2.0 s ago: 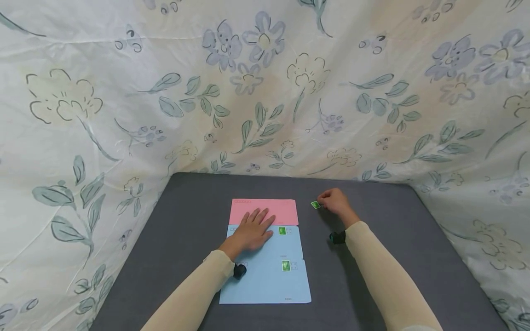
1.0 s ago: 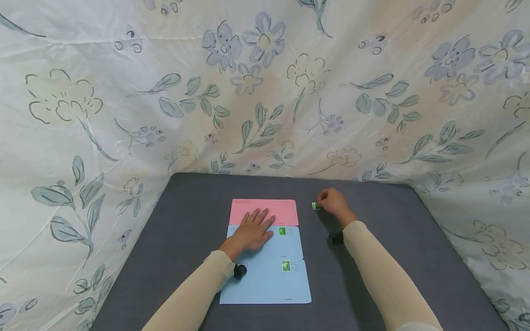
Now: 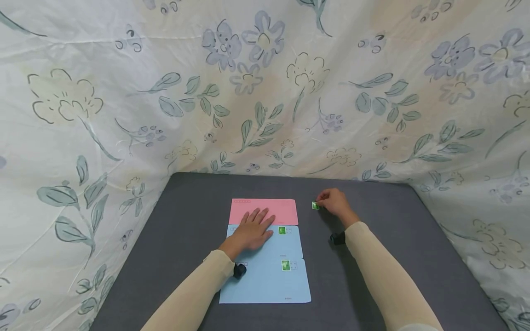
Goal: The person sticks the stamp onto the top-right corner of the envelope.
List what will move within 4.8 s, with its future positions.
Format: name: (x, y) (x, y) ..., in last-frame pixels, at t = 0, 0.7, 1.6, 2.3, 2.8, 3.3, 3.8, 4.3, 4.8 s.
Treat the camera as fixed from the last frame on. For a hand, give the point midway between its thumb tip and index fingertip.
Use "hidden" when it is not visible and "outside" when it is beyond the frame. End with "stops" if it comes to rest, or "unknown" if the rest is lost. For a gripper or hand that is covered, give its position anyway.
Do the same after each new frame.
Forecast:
small green postage stamp: (316, 205) (316, 205) (315, 203) (312, 202) (311, 202) (310, 201) (308, 201) (307, 200) (303, 201)
right hand: (320, 203) (320, 201) (320, 198) (318, 198) (317, 198) (316, 197) (314, 197) (313, 197) (310, 197)

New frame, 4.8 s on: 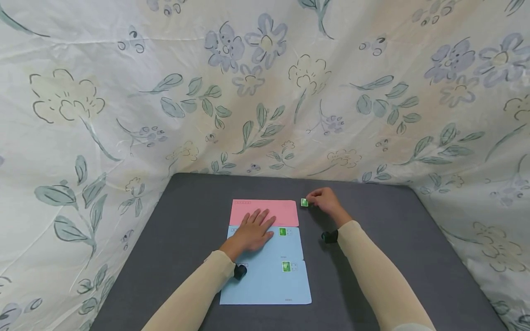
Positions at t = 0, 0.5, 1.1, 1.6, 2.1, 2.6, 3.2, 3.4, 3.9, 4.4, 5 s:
small green postage stamp: (304, 202) (303, 201) (301, 201) (299, 201) (297, 201) (297, 200) (296, 201) stops
right hand: (310, 198) (310, 198) (307, 197) (305, 197) (303, 197) (303, 196) (302, 197) stops

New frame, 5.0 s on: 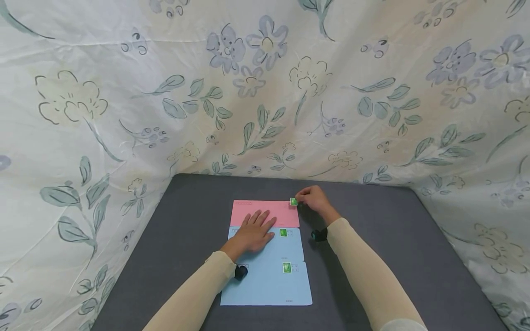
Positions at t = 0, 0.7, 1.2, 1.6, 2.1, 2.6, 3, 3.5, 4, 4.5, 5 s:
small green postage stamp: (293, 201) (291, 201) (291, 201) (289, 201) (287, 202) (286, 201) stops
right hand: (299, 198) (297, 197) (296, 198) (294, 198) (292, 198) (291, 198) stops

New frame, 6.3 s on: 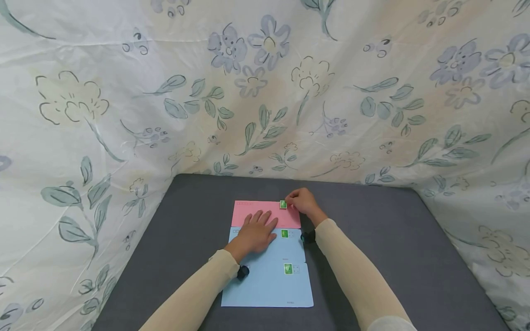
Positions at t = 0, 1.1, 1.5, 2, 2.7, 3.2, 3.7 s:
left hand: (279, 228) (283, 218) stops

